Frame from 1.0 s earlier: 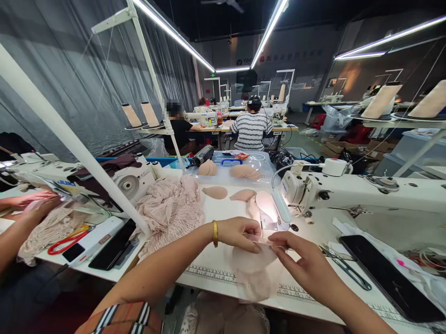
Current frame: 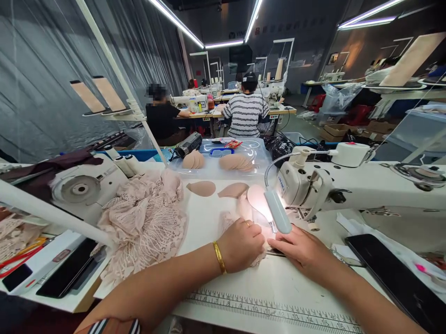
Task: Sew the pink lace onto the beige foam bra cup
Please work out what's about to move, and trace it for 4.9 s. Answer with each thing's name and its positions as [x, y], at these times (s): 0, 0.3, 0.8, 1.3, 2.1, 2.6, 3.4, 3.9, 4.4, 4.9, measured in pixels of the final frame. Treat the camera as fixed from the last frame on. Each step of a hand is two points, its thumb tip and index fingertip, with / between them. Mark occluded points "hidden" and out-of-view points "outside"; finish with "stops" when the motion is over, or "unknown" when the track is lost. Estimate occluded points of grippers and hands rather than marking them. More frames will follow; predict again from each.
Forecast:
beige foam bra cup piece: [265, 239] [269, 240] [271, 240] [272, 241] [271, 233] [264, 217] [242, 277] [258, 279] [265, 276] [263, 277]
pink lace piece: [240, 232] [243, 229] [244, 229] [263, 240] [253, 216] [250, 206] [211, 320] [237, 326] [247, 320] [248, 328]
left hand: [263, 247]/[254, 247] [266, 248]/[257, 245] [268, 248]/[260, 245] [270, 239]/[265, 235] [268, 232]/[268, 228] [258, 223]/[262, 220] [236, 267]/[240, 256] [245, 253]/[246, 247] [249, 252]/[249, 244] [258, 256]/[257, 244]
right hand: [285, 245]/[270, 246] [287, 243]/[278, 250] [288, 242]/[280, 248] [289, 237]/[283, 242] [292, 237]/[284, 242] [286, 236]/[289, 248] [258, 305]/[256, 274] [272, 284]/[277, 251] [277, 285]/[280, 248] [275, 291]/[282, 246]

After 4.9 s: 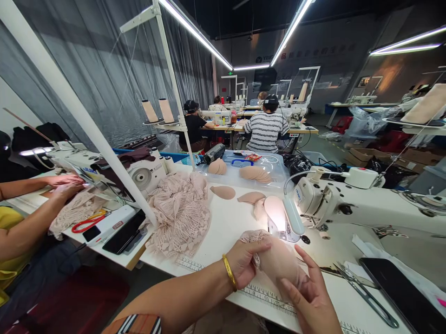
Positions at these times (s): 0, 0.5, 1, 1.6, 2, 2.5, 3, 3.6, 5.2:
beige foam bra cup piece: [277, 263] [286, 257] [288, 248] [287, 245] [287, 241] [287, 236] [287, 232] [288, 236] [287, 239]
pink lace piece: [272, 262] [279, 280] [288, 275] [291, 273] [291, 270] [291, 255] [288, 251] [291, 250] [289, 245]
left hand: [275, 242]/[273, 238] [268, 270]/[268, 270] [275, 262]/[273, 260] [273, 254]/[274, 256] [271, 251]/[274, 253] [266, 238]/[268, 242] [266, 234]/[269, 239] [276, 235]/[274, 241] [282, 256]/[281, 245]
right hand: [287, 273]/[295, 247] [294, 247]/[290, 255] [305, 242]/[289, 243] [305, 240]/[290, 240] [309, 243]/[291, 237] [305, 246]/[291, 245] [302, 249]/[298, 258] [314, 249]/[309, 255] [300, 246]/[287, 236]

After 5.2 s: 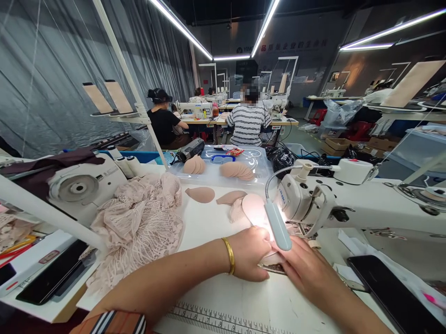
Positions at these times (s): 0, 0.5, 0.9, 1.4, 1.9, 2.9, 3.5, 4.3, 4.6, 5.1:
beige foam bra cup piece: [272, 250] [275, 252] [276, 249] [277, 248] [275, 247] [270, 239] [269, 232] [257, 208] [252, 242] [259, 253]
pink lace piece: [275, 258] [282, 259] [289, 260] [290, 260] [290, 259] [282, 256] [280, 247] [252, 201] [247, 256] [253, 260]
lace-covered beige bra cup: [248, 207] [248, 207] [248, 207] [248, 207] [248, 207] [248, 207] [248, 207] [263, 201] stops
left hand: [267, 274]/[266, 258] [256, 253]/[260, 252] [256, 244]/[262, 250] [257, 242]/[261, 247] [262, 242]/[267, 243] [272, 266]/[265, 266] [270, 256]/[263, 258] [244, 211]/[253, 205] [256, 243]/[248, 242] [268, 249]/[262, 249]
right hand: [287, 258]/[272, 248] [298, 253]/[279, 247] unknown

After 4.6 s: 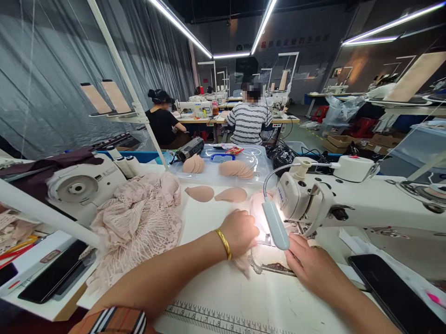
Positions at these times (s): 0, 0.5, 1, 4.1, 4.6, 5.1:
beige foam bra cup piece: [251, 241] [258, 252] [265, 249] [220, 315] [245, 257] [259, 295]
pink lace piece: [245, 255] [252, 259] [259, 260] [216, 332] [245, 259] [259, 304]
dark metal scissors: hidden hidden hidden [242, 287] [320, 264] [320, 264]
left hand: [255, 243]/[246, 241] [267, 248]/[261, 248] [274, 250]/[264, 245] [231, 313]/[243, 256] [221, 262]/[227, 248] [230, 314]/[227, 311]
right hand: [290, 249]/[287, 256] [289, 249]/[285, 254] [288, 249]/[286, 255] [254, 298]/[256, 295] [297, 304]/[291, 284] [292, 306]/[284, 294]

